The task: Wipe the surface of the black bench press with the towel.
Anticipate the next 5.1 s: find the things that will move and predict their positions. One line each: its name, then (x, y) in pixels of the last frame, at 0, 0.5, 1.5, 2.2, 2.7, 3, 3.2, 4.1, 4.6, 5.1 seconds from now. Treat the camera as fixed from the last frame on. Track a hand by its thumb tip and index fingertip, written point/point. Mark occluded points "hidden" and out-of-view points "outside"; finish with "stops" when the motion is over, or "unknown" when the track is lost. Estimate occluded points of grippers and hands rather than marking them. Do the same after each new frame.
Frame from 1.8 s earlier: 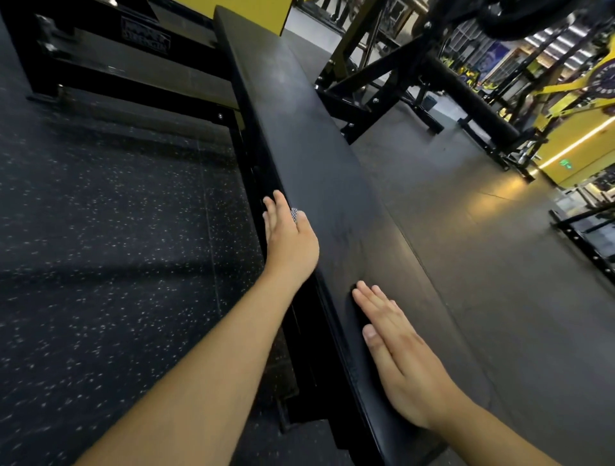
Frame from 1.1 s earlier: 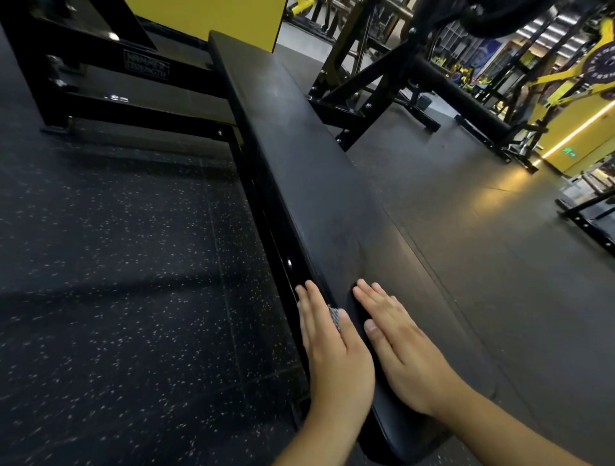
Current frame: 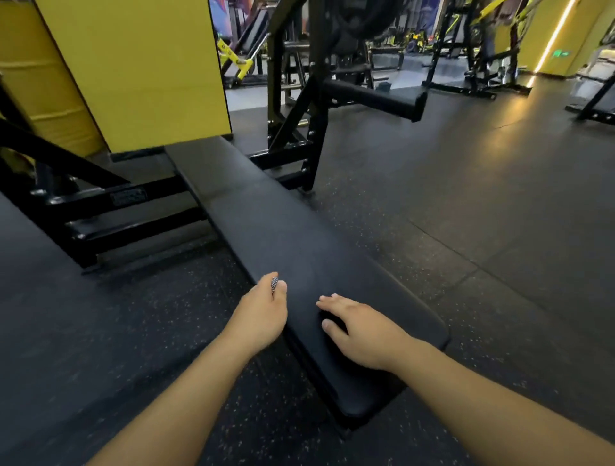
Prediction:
small blue-green towel: (274, 283) (347, 302) (361, 288) (356, 290) (356, 269) (366, 254) (359, 251) (352, 290) (346, 296) (348, 286)
left hand: (281, 280)/(275, 269) (346, 305)/(335, 279) (357, 282)/(346, 281) (356, 289)/(339, 278) (324, 237)/(325, 242) (310, 221)/(311, 225) (301, 219)/(301, 221) (294, 293)/(292, 301) (304, 276)/(297, 278) (317, 274)/(309, 267)
right hand: (326, 319)/(317, 297) (377, 310)/(367, 300) (392, 233)/(380, 231) (397, 243)/(384, 242) (424, 223)/(410, 227) (444, 211)/(435, 216) (441, 217)/(430, 224) (427, 309)/(418, 310) (398, 283)/(394, 281) (386, 277)/(395, 272)

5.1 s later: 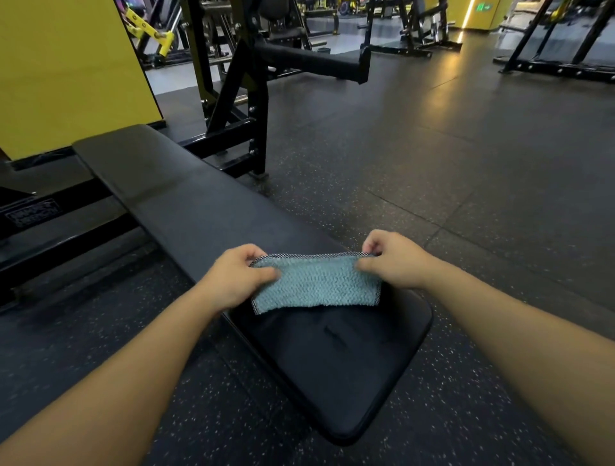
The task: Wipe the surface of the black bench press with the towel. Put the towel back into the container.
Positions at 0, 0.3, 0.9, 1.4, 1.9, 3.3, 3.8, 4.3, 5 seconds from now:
small blue-green towel: (316, 282) (317, 284) (352, 283) (349, 285) (356, 298) (364, 156) hidden hidden hidden
left hand: (279, 275)/(268, 269) (270, 265)/(261, 265) (337, 249)/(340, 249) (322, 272)/(330, 265) (344, 295)/(353, 285) (319, 175)/(359, 131) unknown
right hand: (356, 264)/(365, 257) (358, 265)/(372, 246) (385, 257)/(379, 253) (374, 271)/(367, 265) (395, 299)/(376, 303) (469, 204)/(458, 161) unknown

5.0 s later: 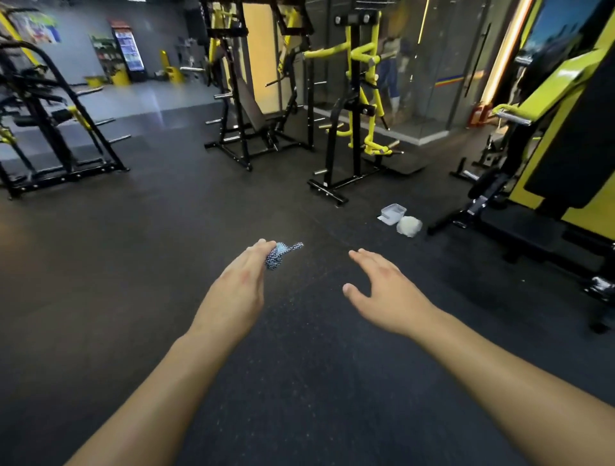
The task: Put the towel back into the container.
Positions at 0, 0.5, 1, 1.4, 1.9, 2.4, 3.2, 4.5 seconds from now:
small blue-green towel: (278, 254) (360, 192) (347, 146) (370, 137) (389, 119) (404, 117) (434, 137) (420, 213)
left hand: (259, 266)/(273, 244) (347, 199)/(356, 185) (338, 149)/(346, 142) (359, 140)/(367, 134) (379, 122)/(388, 115) (396, 120)/(403, 114) (427, 139)/(432, 135) (417, 214)/(419, 212)
right hand: (347, 283)/(352, 248) (409, 219)/(416, 198) (389, 162)/(401, 148) (395, 148)/(408, 134) (414, 132)/(425, 123) (423, 125)/(431, 119) (448, 140)/(453, 137) (426, 206)/(430, 206)

